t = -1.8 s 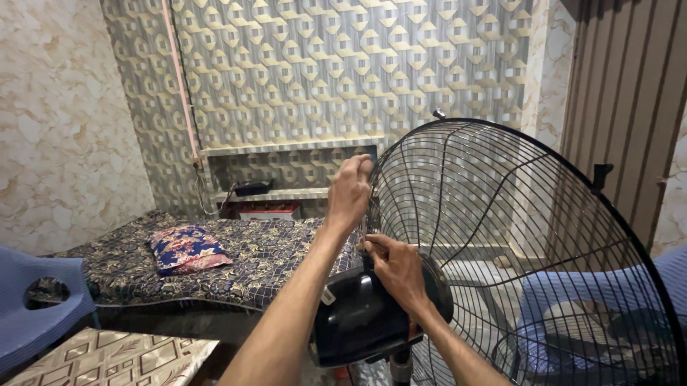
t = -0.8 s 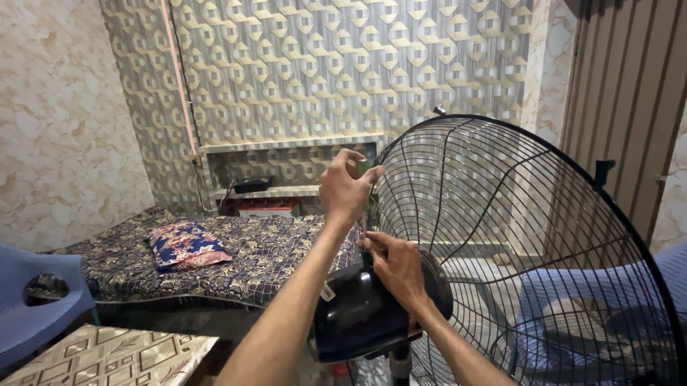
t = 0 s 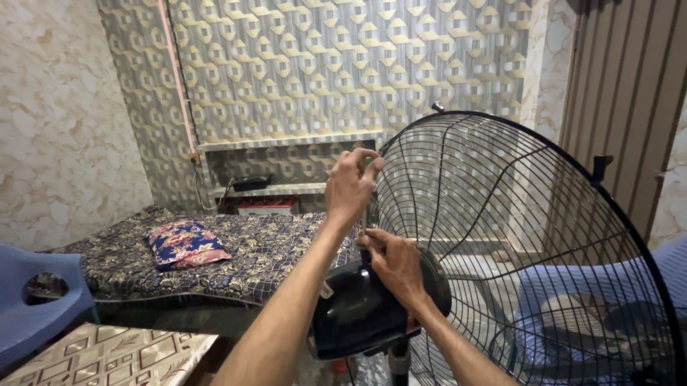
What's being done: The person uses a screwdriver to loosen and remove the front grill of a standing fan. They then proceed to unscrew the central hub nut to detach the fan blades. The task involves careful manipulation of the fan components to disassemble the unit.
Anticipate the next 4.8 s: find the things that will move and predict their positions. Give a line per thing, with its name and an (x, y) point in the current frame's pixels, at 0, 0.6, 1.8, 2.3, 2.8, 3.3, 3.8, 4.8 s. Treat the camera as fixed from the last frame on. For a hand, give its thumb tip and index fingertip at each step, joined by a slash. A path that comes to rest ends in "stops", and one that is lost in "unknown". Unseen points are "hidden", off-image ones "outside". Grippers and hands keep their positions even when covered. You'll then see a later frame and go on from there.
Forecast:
left hand: (378, 159)/(374, 159) (375, 161)/(359, 155) (381, 162)/(372, 154) stops

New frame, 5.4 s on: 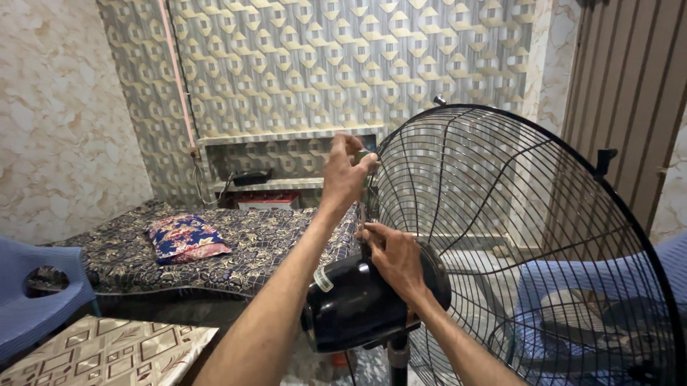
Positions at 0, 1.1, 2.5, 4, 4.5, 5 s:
green-handled screwdriver: (364, 191) (365, 191) (347, 230) (332, 251) stops
left hand: (374, 153)/(363, 146) (383, 158)/(361, 148) (366, 247)/(350, 227) (365, 241)/(365, 230) (372, 241)/(362, 238) (371, 242)/(360, 238)
right hand: (366, 232)/(363, 224) (367, 231)/(363, 224) (379, 224)/(372, 218) stops

